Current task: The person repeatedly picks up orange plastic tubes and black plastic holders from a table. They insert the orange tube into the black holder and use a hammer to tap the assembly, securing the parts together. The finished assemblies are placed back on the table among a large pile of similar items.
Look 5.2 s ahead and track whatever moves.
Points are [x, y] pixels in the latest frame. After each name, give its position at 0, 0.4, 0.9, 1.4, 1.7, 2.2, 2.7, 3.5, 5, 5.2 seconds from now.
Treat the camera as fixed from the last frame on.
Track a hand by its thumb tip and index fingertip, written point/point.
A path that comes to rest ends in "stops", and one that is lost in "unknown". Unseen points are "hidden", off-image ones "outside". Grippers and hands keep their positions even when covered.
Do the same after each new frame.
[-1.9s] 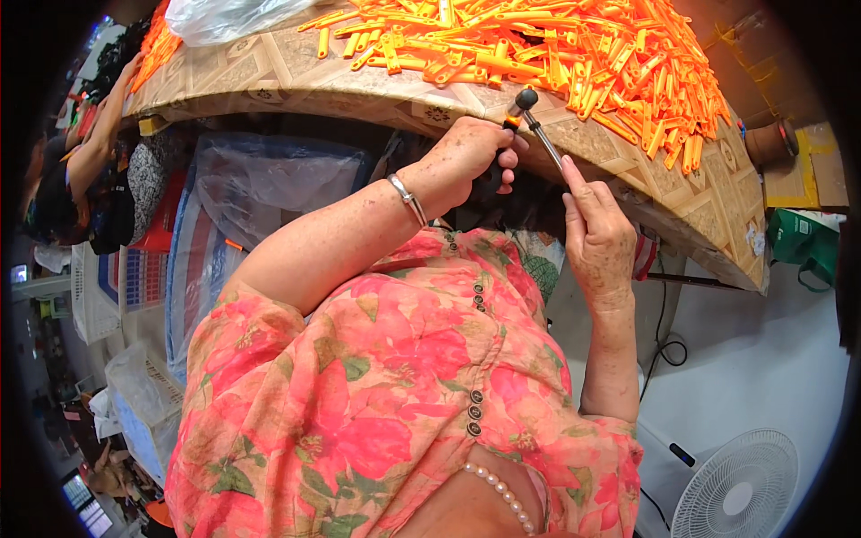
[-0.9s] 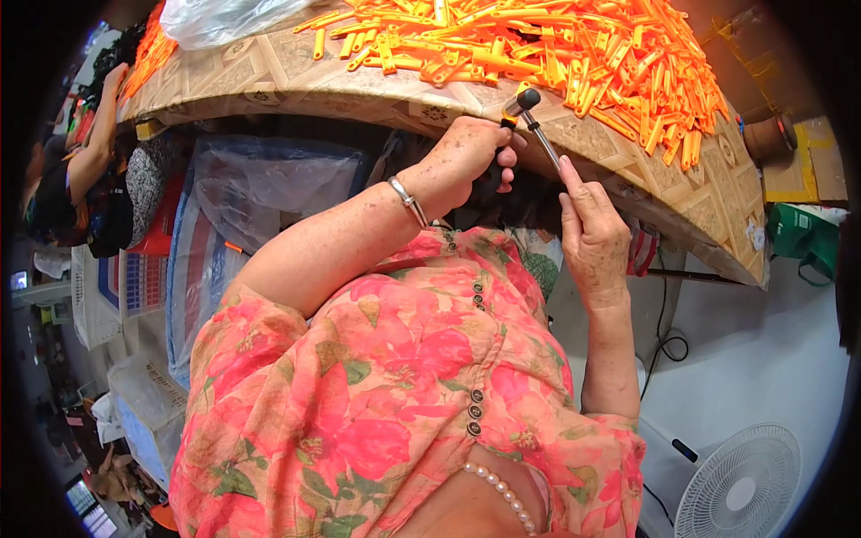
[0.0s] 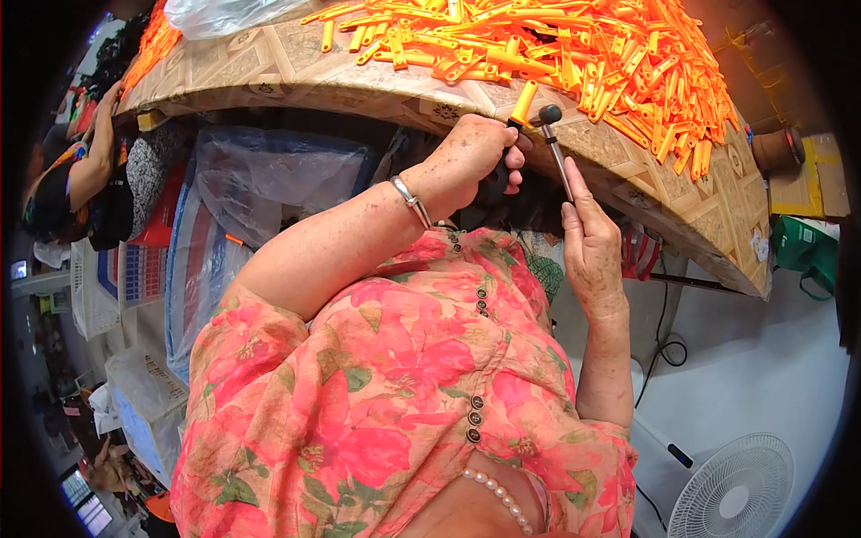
small hammer with black grip: [560, 161] [560, 157] [544, 148] [556, 155] [728, 209] [705, 194] [710, 198] [706, 193] [565, 160] [576, 150]
black pasta spoon with orange handle: [513, 129] [513, 127] [511, 128] [510, 127] [536, 140] [580, 192] [577, 201] [537, 155] [521, 129] [521, 129]
left hand: [515, 132]/[529, 148] [515, 132]/[531, 148] [514, 132]/[530, 148] [514, 133]/[528, 149] [538, 147]/[560, 158] [583, 201]/[590, 206] [574, 218]/[571, 195] [541, 164]/[558, 178] [524, 132]/[536, 149] [525, 133]/[537, 149]
right hand: [574, 202]/[574, 159] [568, 203]/[576, 151] [559, 196]/[561, 144] [570, 198]/[575, 149] [698, 222]/[713, 203] [694, 193]/[713, 184] [630, 202]/[638, 173] [688, 168]/[703, 168] [580, 217]/[582, 167] [581, 213]/[585, 162]

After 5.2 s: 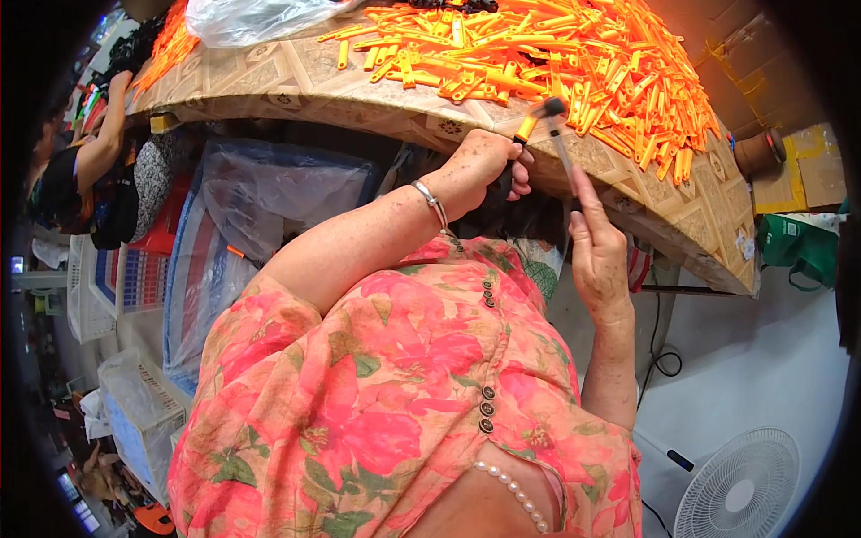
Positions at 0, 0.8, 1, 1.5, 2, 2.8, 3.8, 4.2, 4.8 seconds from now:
small hammer with black grip: [565, 159] [545, 169] [563, 164] [707, 191] [691, 195] stops
black pasta spoon with orange handle: [517, 144] [516, 145] [517, 145] [523, 140] [567, 158] [530, 159] [496, 143] [515, 149] [521, 151]
orange plastic handle cover: hidden hidden hidden hidden hidden hidden [603, 148] [548, 175] [556, 185]
left hand: [520, 147]/[530, 162] [519, 150]/[530, 163] [519, 149]/[529, 161] [521, 141]/[536, 157] [550, 166]/[578, 143] [537, 163]/[545, 153] [501, 142]/[511, 143] [518, 151]/[529, 150] [528, 162]/[540, 152]
right hand: [571, 216]/[573, 170] [562, 219]/[559, 173] [568, 218]/[569, 172] [682, 219]/[700, 204] [635, 195]/[634, 162] [569, 188]/[560, 171] [613, 159]/[618, 146] [567, 185]/[566, 163] [562, 195]/[569, 174]

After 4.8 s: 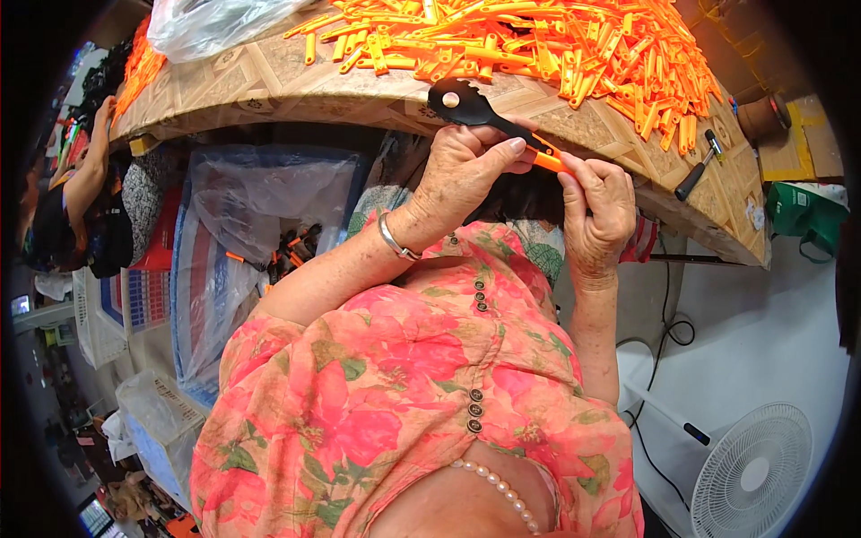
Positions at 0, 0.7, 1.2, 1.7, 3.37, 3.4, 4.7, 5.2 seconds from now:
small hammer with black grip: [700, 167] [700, 167] [700, 167] [700, 167] [700, 167] [700, 167] [566, 143] [572, 126]
black pasta spoon with orange handle: [511, 130] [522, 139] [524, 143] [520, 146] [528, 209] [534, 216] [506, 127] [506, 125]
orange plastic handle cover: [553, 164] [560, 162] [556, 167] [553, 172] [569, 193] [575, 191] [519, 96] [520, 94]
left hand: [520, 142]/[532, 130] [531, 150]/[545, 135] [534, 157]/[548, 141] [538, 168]/[547, 145] [525, 178]/[560, 211] [530, 186]/[560, 209] [510, 134]/[519, 138] [512, 131]/[518, 135]
right hand: [560, 175]/[566, 152] [560, 174]/[574, 151] [553, 178]/[568, 156] [547, 184]/[564, 160] [575, 188]/[580, 163] [579, 185]/[586, 158] [586, 197]/[583, 151] [577, 184]/[573, 137]

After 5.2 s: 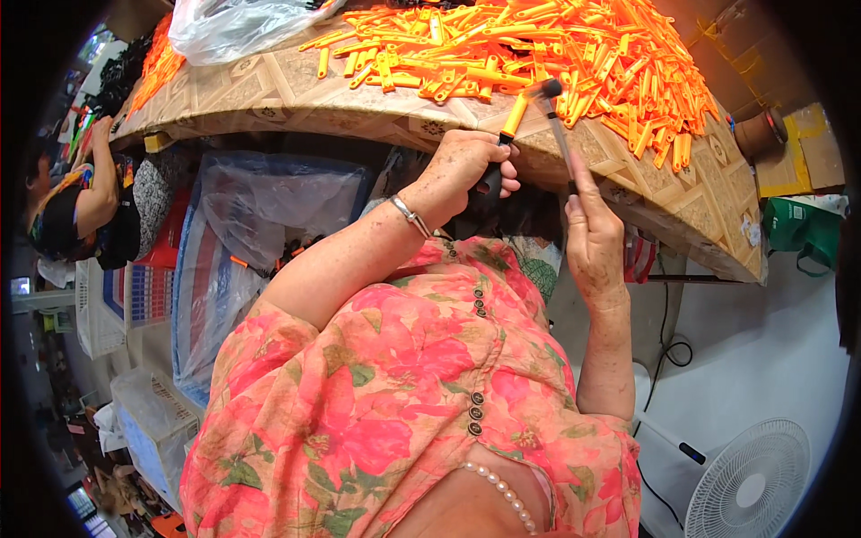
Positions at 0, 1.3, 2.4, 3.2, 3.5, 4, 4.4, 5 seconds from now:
small hammer with black grip: [562, 143] [703, 191] stops
orange plastic handle half: hidden hidden [492, 72] [530, 99] stops
orange plastic handle piece: hidden hidden hidden hidden hidden [603, 112] [602, 110] [604, 137]
black pasta spoon head: hidden hidden hidden hidden hidden hidden outside [476, 53]
left hand: [508, 149]/[514, 153] [278, 183]/[268, 165] [479, 83]/[490, 85] [526, 98]/[520, 76] [445, 17]/[431, 1] outside outside [433, 28]/[476, 36]
right hand: [568, 199]/[565, 154] [677, 183]/[705, 181] [614, 175]/[646, 154] [587, 116]/[593, 97] [606, 121]/[609, 105] [602, 126]/[606, 109] [613, 123]/[617, 111] [623, 130]/[625, 131]

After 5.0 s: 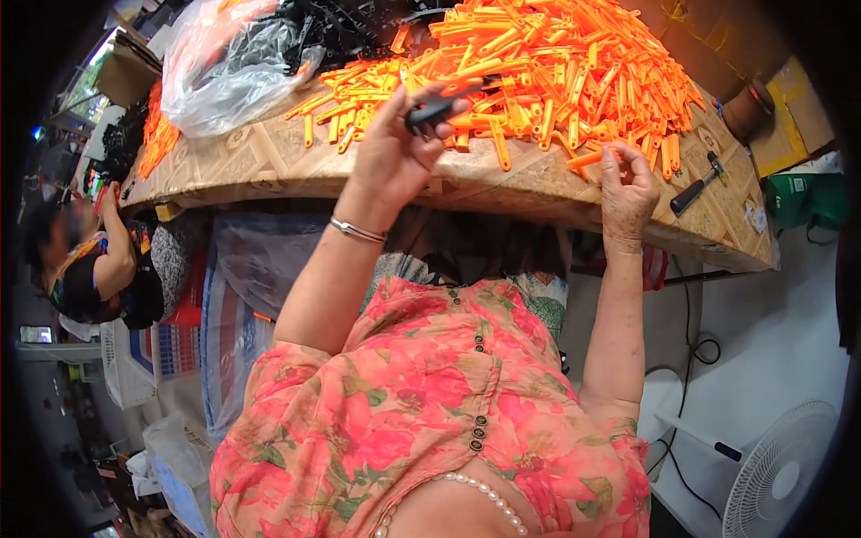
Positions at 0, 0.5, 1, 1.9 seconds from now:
orange plastic handle piece: [588, 160] [558, 178] [580, 166] [545, 191]
black pasta spoon head: [445, 104] [493, 170] [501, 199] [480, 184]
left hand: [399, 87]/[442, 86] [486, 176]/[497, 154] [497, 211]/[502, 208] [493, 190]/[508, 191]
right hand: [606, 149]/[608, 150] [565, 181]/[564, 165] [574, 170]/[571, 155] [548, 202]/[544, 178]

